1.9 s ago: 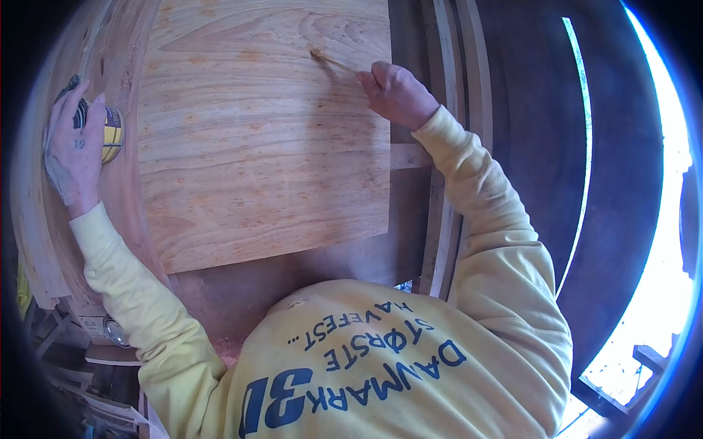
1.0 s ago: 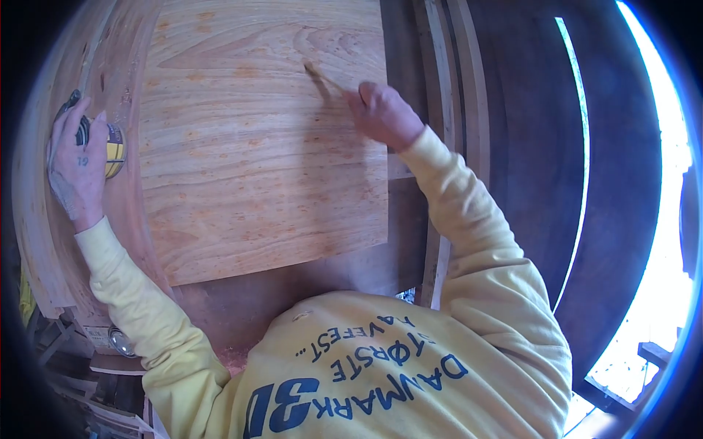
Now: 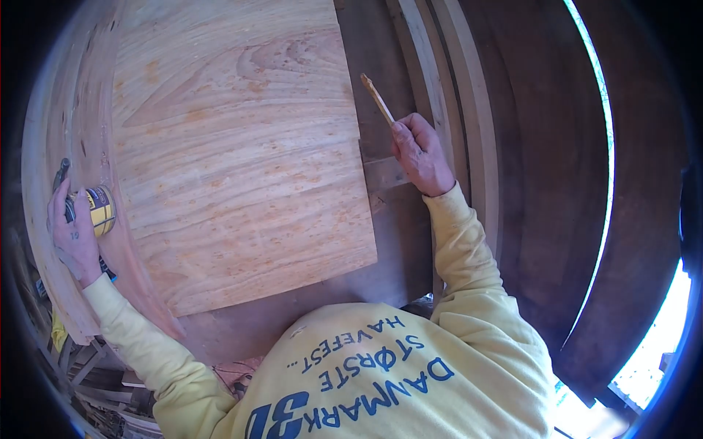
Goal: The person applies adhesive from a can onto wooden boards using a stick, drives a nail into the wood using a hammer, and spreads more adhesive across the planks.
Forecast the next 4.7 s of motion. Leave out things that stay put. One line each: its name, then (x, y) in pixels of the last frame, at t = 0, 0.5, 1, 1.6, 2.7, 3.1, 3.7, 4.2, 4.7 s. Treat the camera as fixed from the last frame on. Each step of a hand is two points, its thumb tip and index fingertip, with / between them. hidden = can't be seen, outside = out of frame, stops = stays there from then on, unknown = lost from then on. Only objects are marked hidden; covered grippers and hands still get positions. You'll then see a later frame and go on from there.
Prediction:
thin wooden stick: (378, 101) (351, 58) (336, 39) (336, 45) (353, 63) (384, 131) (383, 117) (341, 90) (341, 89)
right hand: (395, 125)/(395, 137) (371, 74)/(377, 92) (360, 52)/(374, 58) (367, 65)/(371, 66) (379, 81)/(388, 77) (403, 156)/(405, 160) (400, 146)/(401, 149) (368, 105)/(379, 108) (381, 113)/(383, 108)

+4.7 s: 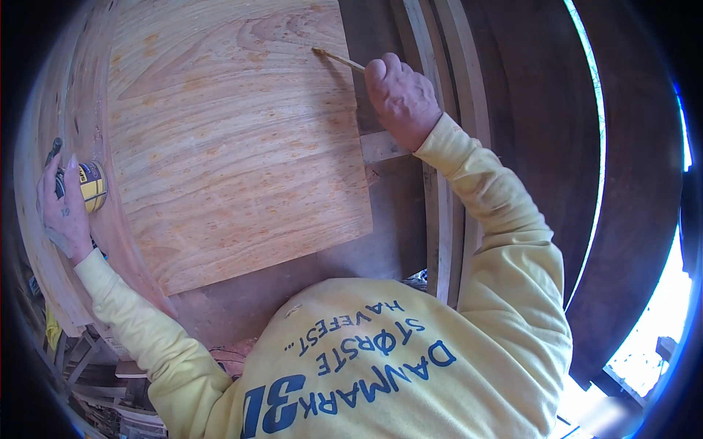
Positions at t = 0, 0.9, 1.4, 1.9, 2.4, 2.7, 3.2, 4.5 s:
thin wooden stick: (341, 59) (337, 68) (335, 66) (327, 59) (357, 72) (382, 118) (364, 112) (351, 114)
right hand: (378, 84)/(381, 78) (368, 105)/(373, 97) (384, 113)/(375, 93) (377, 101)/(366, 87) (394, 101)/(391, 92) (404, 146)/(408, 143) (391, 133)/(399, 135) (380, 124)/(395, 127)

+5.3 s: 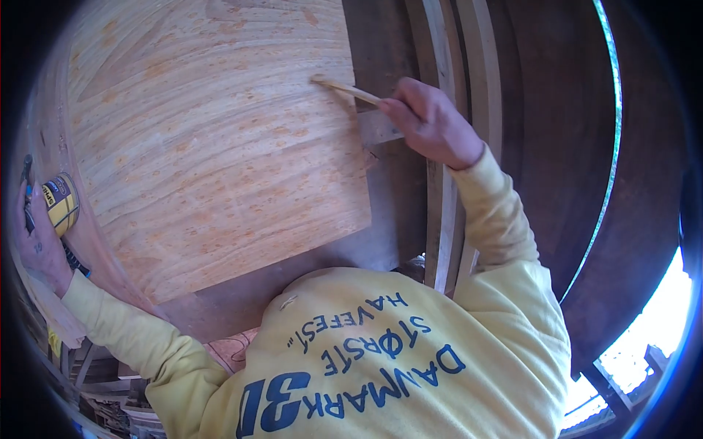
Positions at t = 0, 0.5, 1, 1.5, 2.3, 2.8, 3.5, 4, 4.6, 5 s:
thin wooden stick: (347, 90) (326, 86) (289, 101) (286, 100) (195, 130) (242, 67) (98, 119) hidden hidden hidden
yellow and black adhesive can with loose lid: (57, 205) (57, 207) (58, 207) (54, 213) (52, 217) (52, 190) (72, 177) (78, 174) (69, 186) (71, 193)
right hand: (382, 107)/(406, 114) (363, 100)/(384, 107) (326, 109)/(355, 110) (315, 112)/(348, 112) (230, 136)/(249, 125) (294, 92)/(292, 79) (152, 89)/(168, 68) (110, 144)/(94, 122) (76, 166)/(73, 160) (76, 176)/(73, 166)

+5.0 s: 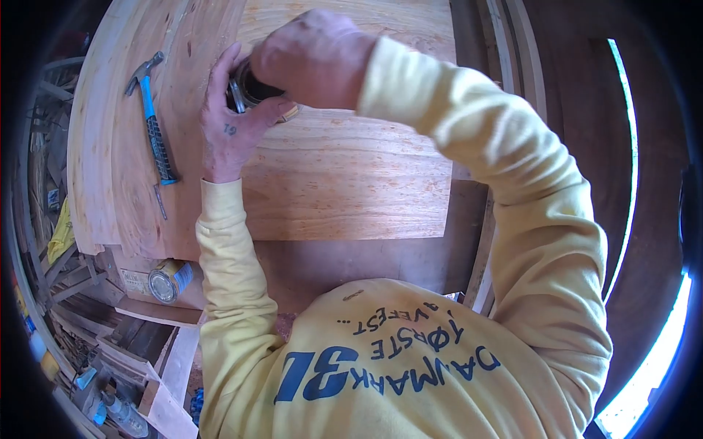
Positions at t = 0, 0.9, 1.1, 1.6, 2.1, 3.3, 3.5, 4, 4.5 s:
thin wooden stick: hidden (321, 55) (280, 58) (290, 85) (320, 61) (305, 65) (302, 66) (289, 57) (301, 51)
yellow and black adhesive can with loose lid: (261, 88) (278, 75) (275, 79) (275, 82) (291, 75) stops
left hand: (293, 100)/(239, 46) (299, 99)/(242, 36) (295, 96)/(248, 38) (287, 99)/(267, 43) (291, 99)/(252, 36) (300, 93)/(278, 35) (298, 92)/(275, 34) (295, 93)/(279, 41) (283, 87)/(280, 41)
right hand: (286, 79)/(288, 71) (373, 55)/(379, 52) (316, 51)/(310, 39) (334, 76)/(321, 70) (372, 58)/(369, 48) (322, 66)/(317, 60) (331, 64)/(326, 60) (316, 60)/(314, 53) (347, 51)/(339, 39)

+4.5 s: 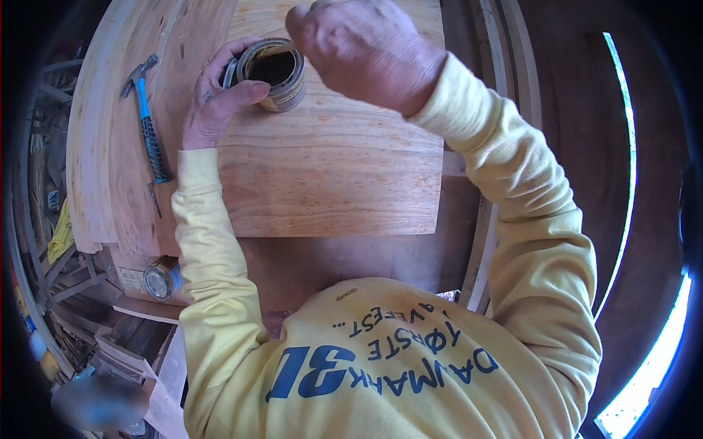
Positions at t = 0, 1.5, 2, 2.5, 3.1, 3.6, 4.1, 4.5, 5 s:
thin wooden stick: (280, 49) (289, 61) (305, 44) (313, 60) (329, 80) (327, 76) (319, 71) (336, 67) (332, 64)
yellow and black adhesive can with loose lid: (271, 75) (279, 73) (282, 72) (283, 73) (304, 84) (305, 84) (309, 82) stops
left hand: (266, 85)/(264, 41) (290, 89)/(273, 39) (288, 88)/(273, 38) (295, 89)/(274, 42) (334, 101)/(282, 56) (334, 99)/(289, 58) (328, 99)/(291, 54) stops
right hand: (324, 47)/(316, 36) (311, 61)/(309, 54) (338, 38)/(347, 29) (347, 65)/(365, 60) (359, 94)/(380, 104) (356, 94)/(377, 104) (353, 78)/(378, 76) (365, 74)/(394, 78) (363, 69)/(389, 67)

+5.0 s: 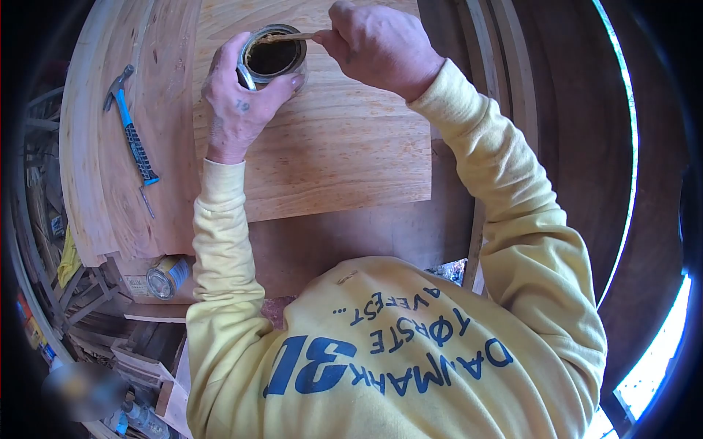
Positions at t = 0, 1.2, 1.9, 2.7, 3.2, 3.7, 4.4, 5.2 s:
thin wooden stick: (290, 37) hidden (324, 45) (326, 52) (328, 56) (365, 21) outside outside
yellow and black adhesive can with loose lid: (275, 58) (302, 51) (287, 55) (338, 53) (305, 51) (247, 62) (270, 45) (273, 33)
left hand: (294, 74)/(256, 35) (315, 74)/(288, 22) (302, 82)/(262, 35) (333, 79)/(331, 22) (311, 74)/(283, 22) (261, 90)/(223, 46) (282, 57)/(270, 32) (290, 52)/(274, 28)
right hand: (322, 36)/(350, 30) (341, 63)/(334, 54) (381, 53)/(362, 45) (362, 66)/(370, 65) (378, 62)/(374, 59) (399, 26)/(410, 48) outside outside

